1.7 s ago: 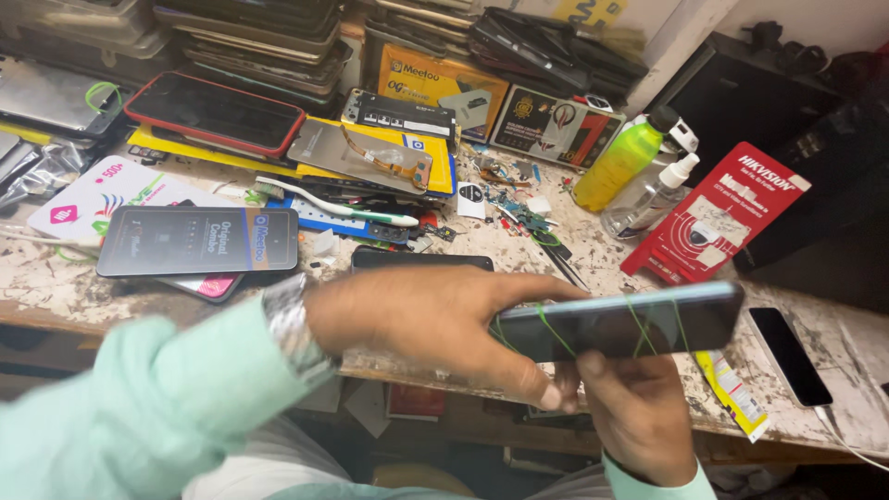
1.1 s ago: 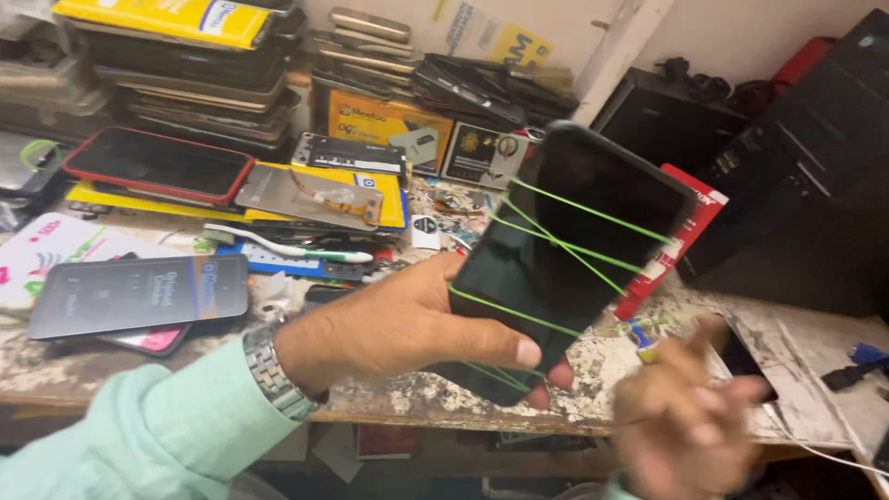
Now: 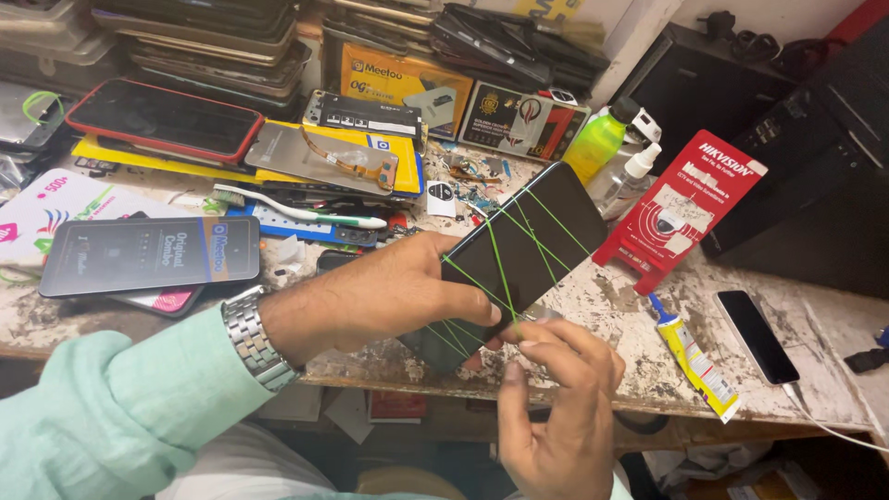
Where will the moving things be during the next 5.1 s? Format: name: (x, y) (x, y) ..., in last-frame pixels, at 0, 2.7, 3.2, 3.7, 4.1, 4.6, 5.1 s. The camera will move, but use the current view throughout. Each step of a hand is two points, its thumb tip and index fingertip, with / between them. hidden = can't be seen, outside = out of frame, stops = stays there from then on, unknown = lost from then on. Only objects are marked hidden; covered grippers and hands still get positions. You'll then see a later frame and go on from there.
black phone wrapped in green rubber bands: (506, 267) outside outside hidden hidden hidden hidden
left hand: (489, 315)/(511, 302) outside outside outside outside outside (87, 302)/(77, 216)

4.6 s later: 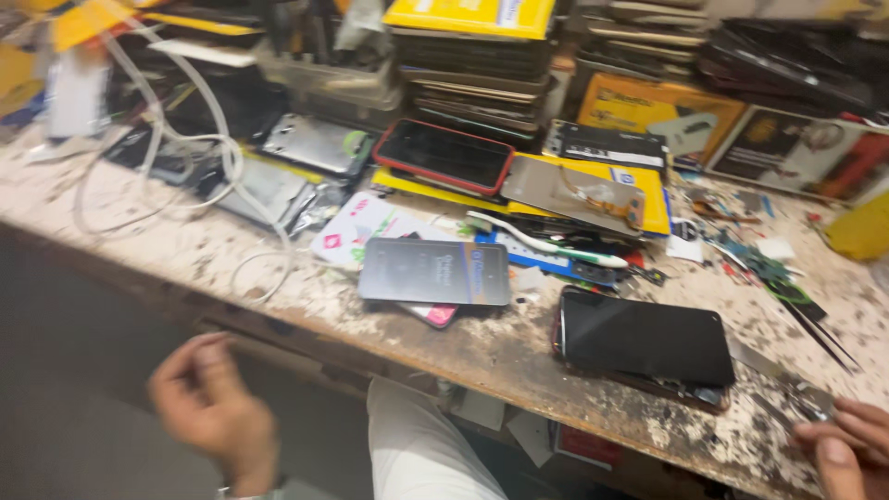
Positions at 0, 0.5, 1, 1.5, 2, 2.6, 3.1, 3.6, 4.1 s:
backless phone with Meetoo screen film: (435, 272) (435, 272) (435, 273) (443, 245) (454, 264) (442, 278) (436, 259) (452, 236) (474, 210)
flat white and pink box: (378, 247) (378, 247) (378, 247) (378, 247) (378, 247) (378, 247) (378, 247) (371, 279) (375, 294)
left hand: (211, 348)/(201, 345) (397, 328)/(400, 259) (387, 306)/(413, 230) (393, 286)/(423, 211) (403, 304)/(431, 232) (393, 322)/(412, 220) (347, 381)/(338, 350) (374, 350)/(345, 334) (334, 363)/(348, 344)
right hand: (812, 396)/(826, 392) (770, 355)/(783, 348) (780, 361)/(795, 349) (725, 369)/(747, 322) (468, 324)/(454, 242) (436, 302)/(442, 233) (418, 244)/(434, 236) (432, 207)/(439, 218) (453, 184)/(450, 179)

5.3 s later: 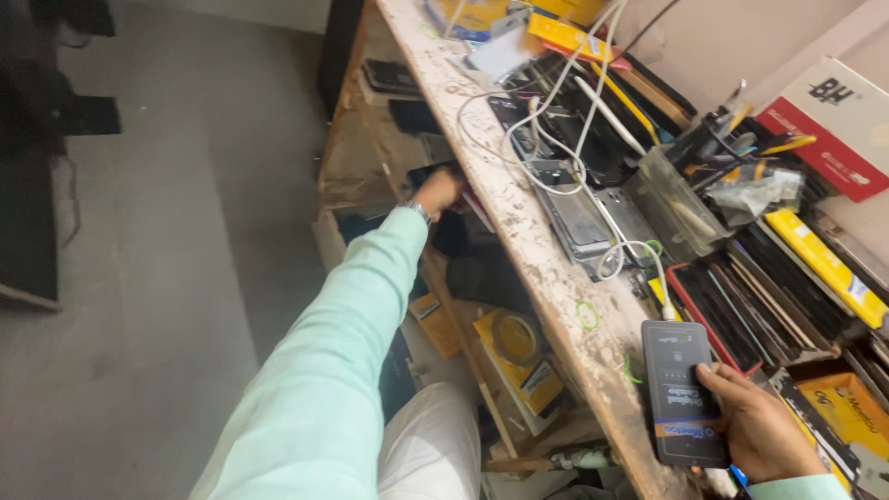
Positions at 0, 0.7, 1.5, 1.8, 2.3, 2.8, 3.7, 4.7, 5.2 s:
backless phone with Meetoo screen film: (685, 393) (685, 397) (684, 401) (687, 399) (687, 403) (697, 404) (761, 443) outside outside
white charging cable: (621, 250) (621, 250) (621, 250) (621, 250) (621, 250) (621, 250) (656, 262) (614, 284) (624, 292)
left hand: (478, 175)/(478, 186) (514, 178)/(506, 175) (496, 222)/(487, 216) (465, 244)/(455, 236) (465, 246)/(455, 236) (586, 333)/(579, 329) (730, 334)/(717, 343) (731, 384)/(681, 380) outside
right hand: (707, 366)/(691, 369) (712, 373)/(695, 372) (712, 377)/(693, 374) (712, 377)/(700, 379) (710, 376)/(702, 383) (719, 382)/(715, 389) (777, 419)/(771, 417) outside outside

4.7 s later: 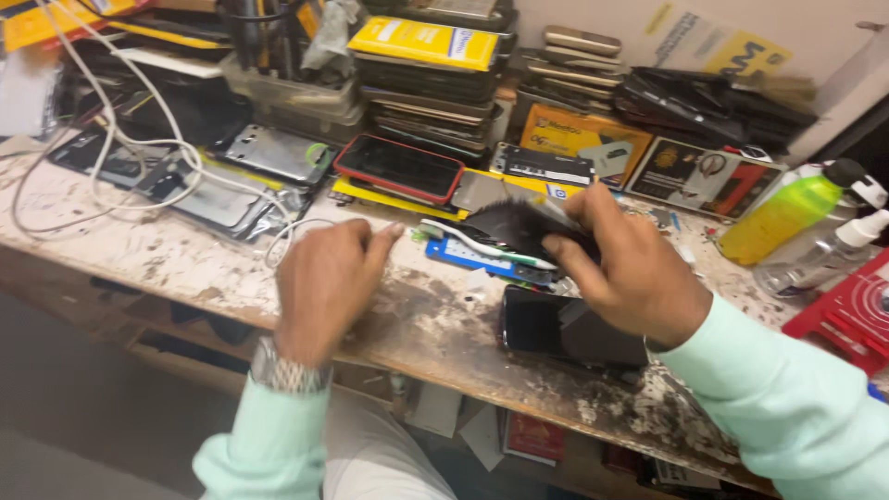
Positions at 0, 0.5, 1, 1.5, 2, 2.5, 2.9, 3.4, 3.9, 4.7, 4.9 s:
backless phone with Meetoo screen film: (539, 233) (599, 345) (619, 361) (615, 348) (622, 334) (623, 319) (626, 321) (623, 327) (625, 329) (611, 335) (617, 338)
white charging cable: (290, 229) (309, 223) stops
left hand: (407, 235)/(391, 259) (562, 341)/(591, 340) (579, 384)/(606, 379) (601, 395)/(609, 367) (595, 365)/(604, 338) (591, 352)/(603, 325) (589, 357)/(600, 324) (598, 357)/(605, 331) (610, 365)/(612, 338) (557, 319)/(642, 334) (569, 324)/(642, 336)
right hand: (556, 249)/(567, 226) (635, 361)/(629, 363) (670, 427)/(675, 368) (647, 419)/(656, 371) (649, 413)/(659, 366) (657, 385)/(658, 364) (659, 372)/(653, 367) (642, 371)/(657, 371) (654, 373)/(678, 300) (630, 416)/(660, 331) (630, 416)/(654, 347)

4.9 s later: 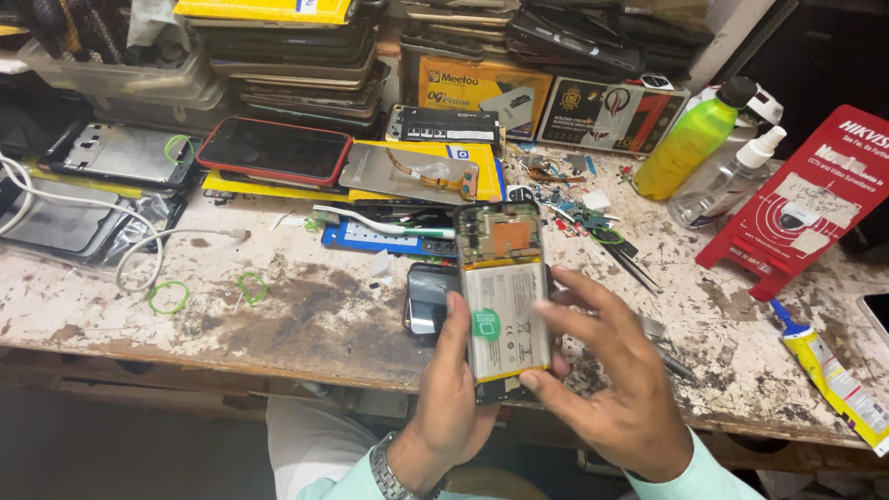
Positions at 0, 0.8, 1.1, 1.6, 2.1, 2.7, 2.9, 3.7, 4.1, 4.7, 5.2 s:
backless phone with Meetoo screen film: (504, 301) (506, 295) (515, 293) (537, 297) (560, 298) (564, 296) (566, 297) (577, 301) (588, 312) stops
left hand: (453, 297)/(533, 293) (452, 304)/(530, 294) (498, 322)/(535, 296) (554, 366)/(518, 281) (577, 374)/(526, 271) (571, 373)/(517, 267) (571, 376)/(516, 272) (576, 381)/(514, 269) (578, 392)/(522, 275) (573, 388)/(529, 276) (578, 385)/(535, 274)
right hand: (528, 379)/(538, 304) (487, 415)/(523, 311) (508, 406)/(536, 296) (577, 354)/(563, 308) (590, 346)/(578, 329) (593, 347)/(584, 329) (595, 347)/(585, 330) (607, 353)/(598, 330) (614, 364)/(608, 331) (605, 366)/(601, 331) (605, 368)/(602, 336)

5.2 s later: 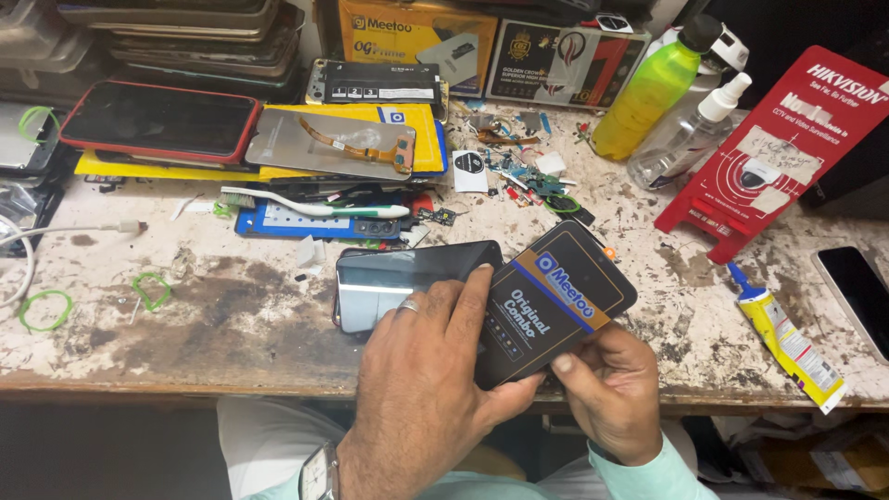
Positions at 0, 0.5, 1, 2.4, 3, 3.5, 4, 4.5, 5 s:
backless phone with Meetoo screen film: (547, 307) (546, 308) (546, 308) (554, 305) (561, 301) (583, 287) stops
left hand: (531, 390)/(479, 267) (529, 388)/(478, 266) (529, 391)/(478, 267) (547, 385)/(494, 264) (553, 402)/(483, 265) (409, 356)/(368, 305) (390, 342)/(320, 273) (340, 310)/(311, 267) (244, 263)/(247, 235)
right hand: (561, 358)/(558, 323) (561, 357)/(556, 325) (562, 357)/(556, 323) (564, 356)/(571, 301) (578, 337)/(576, 288) (598, 326)/(603, 283) (604, 324)/(607, 285) (598, 324)/(605, 273) (599, 327)/(600, 286)

